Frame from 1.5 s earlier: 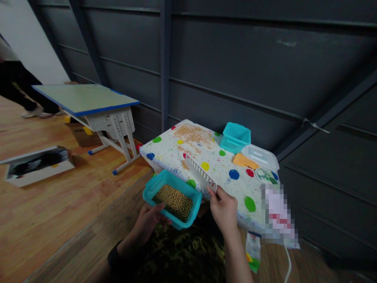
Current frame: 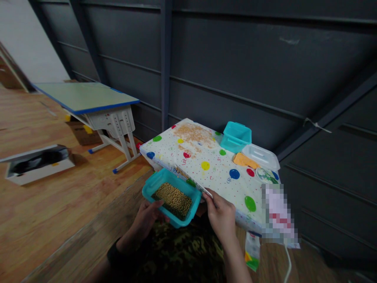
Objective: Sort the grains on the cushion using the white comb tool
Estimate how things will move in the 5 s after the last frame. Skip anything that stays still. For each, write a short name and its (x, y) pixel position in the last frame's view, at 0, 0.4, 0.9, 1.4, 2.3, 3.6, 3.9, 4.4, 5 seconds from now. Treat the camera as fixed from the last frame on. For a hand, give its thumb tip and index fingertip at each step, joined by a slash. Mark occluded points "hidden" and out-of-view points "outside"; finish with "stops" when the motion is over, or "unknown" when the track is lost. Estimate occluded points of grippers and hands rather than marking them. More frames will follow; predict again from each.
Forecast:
white slotted comb tool: (194, 181) (196, 178) (197, 179) (196, 173) (207, 151) (201, 152) (201, 153) (199, 155) (195, 156)
left hand: (165, 200)/(162, 214) (165, 200)/(160, 215) (164, 200)/(160, 215) (162, 199)/(160, 214) (160, 198)/(153, 210) (160, 199)/(156, 213) stops
right hand: (208, 194)/(201, 190) (209, 192)/(202, 190) (206, 191)/(203, 198) (205, 188)/(201, 195) (216, 163)/(215, 165) (208, 164)/(207, 169) (208, 164)/(207, 170) (207, 166)/(205, 171) (203, 167)/(204, 175)

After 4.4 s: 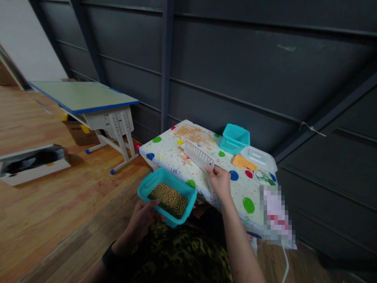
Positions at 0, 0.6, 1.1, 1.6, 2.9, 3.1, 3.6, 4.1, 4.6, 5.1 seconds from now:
white slotted comb tool: (199, 156) (194, 158) (195, 159) (195, 161) (196, 165) (197, 167) (206, 180) (202, 184) (201, 175) (200, 176)
left hand: (161, 200)/(159, 214) (162, 200)/(157, 216) (162, 202)/(158, 218) (163, 202)/(160, 217) (164, 202)/(158, 219) (167, 204)/(155, 222) (169, 204)/(162, 222) (167, 204)/(162, 221) (165, 202)/(161, 218) (163, 201)/(160, 217)
right hand: (206, 167)/(205, 172) (203, 169)/(203, 177) (203, 172)/(200, 177) (204, 172)/(201, 176) (204, 177)/(201, 180) (207, 180)/(204, 181) (214, 194)/(211, 194) (211, 199)/(207, 203) (210, 190)/(207, 193) (210, 189)/(207, 195)

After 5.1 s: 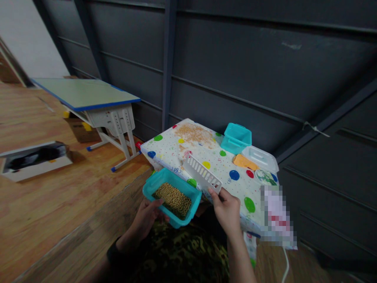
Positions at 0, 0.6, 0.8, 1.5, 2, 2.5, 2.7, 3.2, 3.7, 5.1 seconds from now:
white slotted comb tool: (201, 175) (200, 175) (202, 162) (194, 159) (194, 159) (192, 163) (191, 164) (191, 166) (192, 167) hidden
right hand: (211, 188)/(208, 194) (209, 190)/(206, 195) (209, 175)/(206, 180) (202, 172)/(202, 180) (201, 173)/(199, 179) (200, 176)/(197, 181) (199, 177)/(196, 183) (199, 179)/(196, 184) (201, 180)/(200, 188) unknown

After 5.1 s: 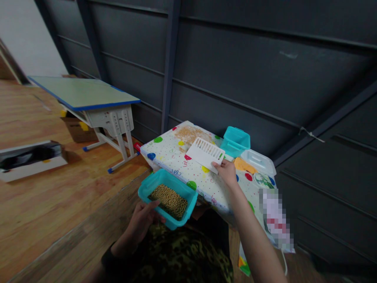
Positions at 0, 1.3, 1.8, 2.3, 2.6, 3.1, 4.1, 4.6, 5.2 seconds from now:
white slotted comb tool: hidden (224, 178) (203, 190) (206, 145) (200, 139) (194, 141) (189, 142) (186, 143) (183, 145)

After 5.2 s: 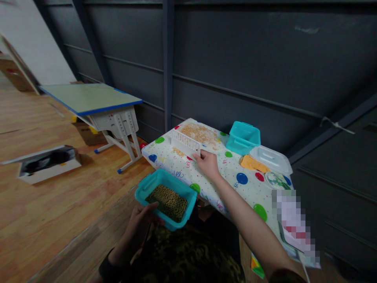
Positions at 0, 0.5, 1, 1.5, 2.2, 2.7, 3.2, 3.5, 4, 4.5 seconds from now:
white slotted comb tool: (186, 145) (185, 145) (184, 145) (181, 147) (182, 149) (181, 149) (181, 150) (180, 151) (192, 157) (190, 174)
left hand: (158, 202)/(157, 219) (158, 202)/(157, 217) (158, 201)/(156, 217) (155, 198)/(153, 212) (154, 197)/(154, 210) (154, 197)/(154, 211) (154, 197)/(154, 211) (154, 197)/(154, 210) (155, 197)/(154, 211) (155, 194)/(153, 208)
right hand: (194, 154)/(197, 161) (193, 155)/(197, 162) (192, 156)/(193, 161) (190, 157)/(193, 164) (190, 158)/(191, 162) (190, 159)/(191, 162) (190, 159)/(191, 161) (190, 160)/(190, 162) (198, 168)/(198, 173) (197, 188)/(195, 197)

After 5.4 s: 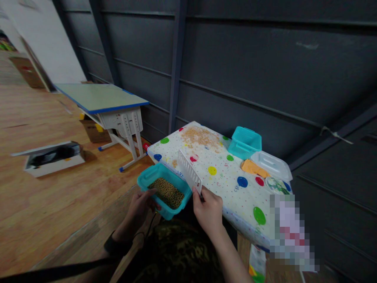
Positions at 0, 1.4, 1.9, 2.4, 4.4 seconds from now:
white slotted comb tool: (189, 171) (187, 166) (195, 160) (192, 159) (197, 154)
right hand: (197, 188)/(193, 196) (196, 178)/(194, 186) (201, 169)/(203, 180) (199, 171)/(198, 178) (203, 164)/(203, 172)

